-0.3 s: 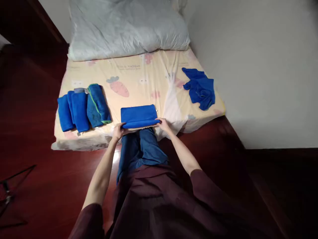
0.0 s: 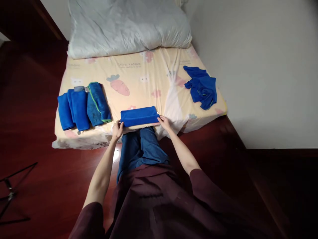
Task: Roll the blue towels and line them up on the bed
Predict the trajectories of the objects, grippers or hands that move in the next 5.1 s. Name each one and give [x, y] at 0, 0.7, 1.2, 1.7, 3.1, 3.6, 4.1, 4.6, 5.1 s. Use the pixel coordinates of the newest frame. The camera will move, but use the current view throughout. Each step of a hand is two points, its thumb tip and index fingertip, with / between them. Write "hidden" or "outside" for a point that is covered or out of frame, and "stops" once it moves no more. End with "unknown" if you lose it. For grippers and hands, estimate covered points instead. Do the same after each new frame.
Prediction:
left hand: [123, 122]/[122, 121] [129, 128]/[131, 122] [126, 128]/[130, 119] [124, 131]/[129, 124] [137, 126]/[136, 118] [126, 130]/[121, 122] [129, 125]/[128, 129] [127, 122]/[124, 126] [121, 115]/[119, 112]
right hand: [157, 117]/[158, 119] [153, 123]/[149, 119] [153, 122]/[149, 116] [157, 123]/[152, 119] [140, 123]/[138, 117] [152, 120]/[150, 115] [154, 119]/[151, 116] [154, 120]/[152, 116] [150, 121]/[148, 118]

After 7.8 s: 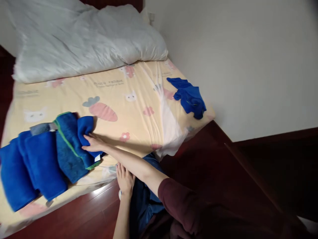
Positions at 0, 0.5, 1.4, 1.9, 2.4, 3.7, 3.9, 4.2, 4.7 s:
blue towel with green trim: [193, 104] [193, 104] [193, 104] [192, 97] [196, 75] [148, 152] [148, 152] [148, 154] [149, 161]
left hand: [131, 170]/[127, 161] [135, 184]/[135, 175] unknown
right hand: [83, 149]/[84, 134] [163, 160]/[162, 160] unknown

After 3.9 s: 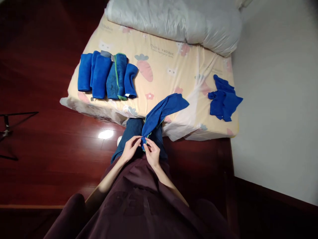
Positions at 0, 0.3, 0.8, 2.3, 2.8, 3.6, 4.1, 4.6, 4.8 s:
blue towel with green trim: [159, 114] [159, 114] [158, 116] [145, 125] [105, 137] [130, 114] [174, 88] [181, 99] [178, 104]
left hand: [142, 140]/[143, 137] [141, 146]/[142, 136] [131, 147]/[139, 143] [118, 139]/[119, 139] unknown
right hand: [144, 144]/[144, 138] [142, 145]/[140, 140] [140, 146]/[139, 147] [132, 143]/[132, 140] [153, 132]/[148, 128] [200, 109]/[197, 107] [265, 92]/[261, 95] [280, 105]/[280, 108] [271, 100]/[272, 103]

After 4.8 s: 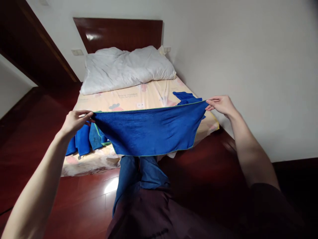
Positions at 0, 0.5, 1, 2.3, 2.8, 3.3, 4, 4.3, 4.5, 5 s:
blue towel with green trim: [151, 129] [146, 97] [148, 116] [151, 127] [149, 128] [149, 128] [149, 128] [147, 128] [146, 128] [149, 125]
left hand: [95, 113]/[94, 114] [98, 83]/[96, 83] [116, 128]/[117, 129] [125, 142]/[124, 145] [116, 139]/[118, 139] [131, 124]/[129, 120] [129, 118]/[126, 114] unknown
right hand: [203, 101]/[206, 101] [197, 82]/[198, 82] [182, 118]/[181, 118] [189, 135]/[187, 137] [174, 134]/[170, 133] [166, 120]/[166, 115] [166, 111]/[168, 109] [167, 112]/[169, 110] [167, 111]/[169, 109] [166, 110]/[170, 108]

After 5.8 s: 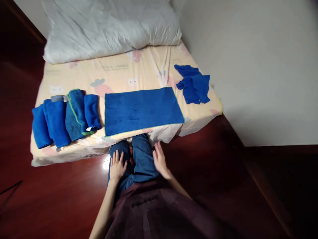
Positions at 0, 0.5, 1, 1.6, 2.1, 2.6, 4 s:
left hand: [125, 158]/[123, 150] [112, 168]/[112, 159] [124, 172]/[125, 163] [128, 174]/[130, 168] [124, 169]/[126, 159] [127, 155]/[125, 146] [135, 116]/[136, 117]
right hand: [157, 149]/[156, 141] [151, 165]/[151, 158] [153, 179]/[160, 167] [175, 171]/[181, 161] [160, 148]/[159, 141] [152, 141]/[151, 133] [145, 132]/[146, 124]

